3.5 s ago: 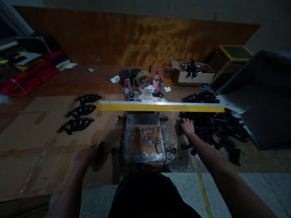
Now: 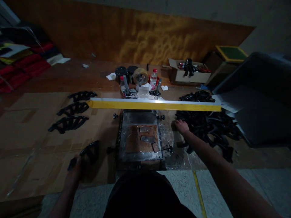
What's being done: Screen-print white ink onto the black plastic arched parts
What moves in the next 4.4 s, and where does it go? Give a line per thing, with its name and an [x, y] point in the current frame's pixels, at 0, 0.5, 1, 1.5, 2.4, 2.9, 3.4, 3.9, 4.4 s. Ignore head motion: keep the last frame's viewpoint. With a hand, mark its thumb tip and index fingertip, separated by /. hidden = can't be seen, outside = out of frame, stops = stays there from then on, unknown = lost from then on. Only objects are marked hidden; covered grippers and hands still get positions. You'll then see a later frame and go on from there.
aluminium screen-printing frame: [155, 105] [155, 105] [151, 135] [149, 134] [169, 103] [156, 103] [156, 103] [164, 102] [147, 135]
small ink squeegee: [145, 112] [145, 112] [145, 112] [141, 140] hidden hidden hidden hidden [147, 114]
black plastic arched part: [176, 124] [140, 134] hidden hidden [140, 137] [137, 144] [74, 164] [64, 171] [64, 171]
black plastic arched part: hidden hidden hidden hidden hidden hidden [173, 129] [141, 133] hidden
right hand: [177, 124]/[175, 125] [150, 136]/[144, 131] [169, 117]/[167, 112] [150, 140]/[144, 141] [165, 114]/[164, 118] [142, 145]/[140, 144] [175, 131]/[173, 130] [141, 134]/[142, 133] [158, 113]/[159, 105]

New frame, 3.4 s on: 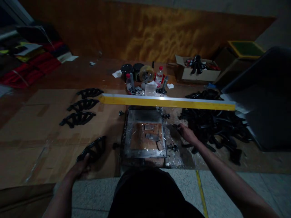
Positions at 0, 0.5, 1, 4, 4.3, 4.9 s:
aluminium screen-printing frame: [166, 102] [171, 101] [151, 133] [156, 103] stops
black plastic arched part: [83, 157] [75, 163] [75, 163] hidden hidden hidden
black plastic arched part: [177, 128] [146, 131] hidden [75, 150] [74, 149] hidden
nested row of black arched parts: hidden hidden hidden [102, 143] [101, 143] [87, 139]
left hand: [90, 151]/[90, 163] [115, 94]/[126, 100] [132, 137]/[130, 131] [96, 153]/[92, 147] [99, 151]/[95, 144] unknown
right hand: [180, 130]/[177, 129] [146, 132]/[146, 131] [163, 112]/[165, 103] [102, 153]/[101, 147] [100, 153]/[98, 148] [139, 132]/[135, 128]

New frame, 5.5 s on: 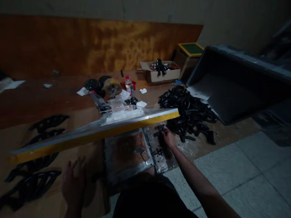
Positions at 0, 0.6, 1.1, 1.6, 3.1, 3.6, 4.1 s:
aluminium screen-printing frame: [107, 129] [130, 127] [131, 147] [133, 146] [139, 110] [139, 110] [130, 147]
small ink squeegee: hidden hidden [129, 123] [131, 153] hidden hidden [112, 133]
black plastic arched part: [162, 130] [127, 148] hidden hidden [90, 167] [76, 189] [76, 189]
black plastic arched part: hidden [156, 139] [156, 139] [156, 139] [145, 138] [130, 145] hidden
left hand: [84, 165]/[80, 158] [68, 125]/[87, 127] [108, 156]/[107, 148] [112, 156]/[110, 148] [107, 164]/[112, 166] unknown
right hand: [163, 132]/[164, 130] [135, 147]/[128, 147] [142, 121]/[142, 113] [135, 151]/[130, 154] [144, 143]/[144, 142] [136, 144]/[132, 143] unknown

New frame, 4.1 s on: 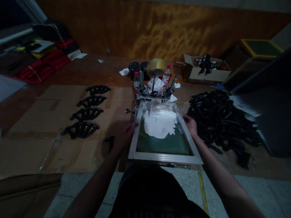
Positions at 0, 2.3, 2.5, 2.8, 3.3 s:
aluminium screen-printing frame: [161, 130] [160, 101] [160, 101] [177, 98] [158, 131]
black plastic arched part: hidden [208, 130] [193, 129] [152, 130] hidden

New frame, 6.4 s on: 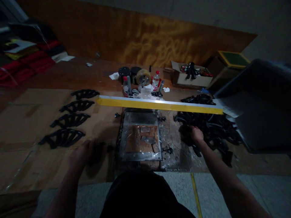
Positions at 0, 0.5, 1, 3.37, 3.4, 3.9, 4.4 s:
aluminium screen-printing frame: [159, 105] [173, 103] [149, 135] [168, 104] [168, 104] [168, 104] [148, 136]
black plastic arched part: [189, 130] [140, 134] hidden hidden hidden [69, 163] [69, 163]
right hand: [193, 132]/[190, 127] [143, 138]/[138, 135] [157, 116]/[158, 108] unknown

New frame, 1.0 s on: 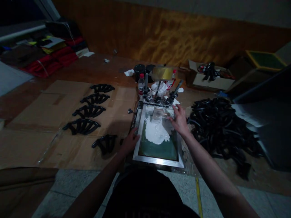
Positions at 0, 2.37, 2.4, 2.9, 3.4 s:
aluminium screen-printing frame: [158, 134] [189, 106] [189, 106] [189, 106] [161, 135]

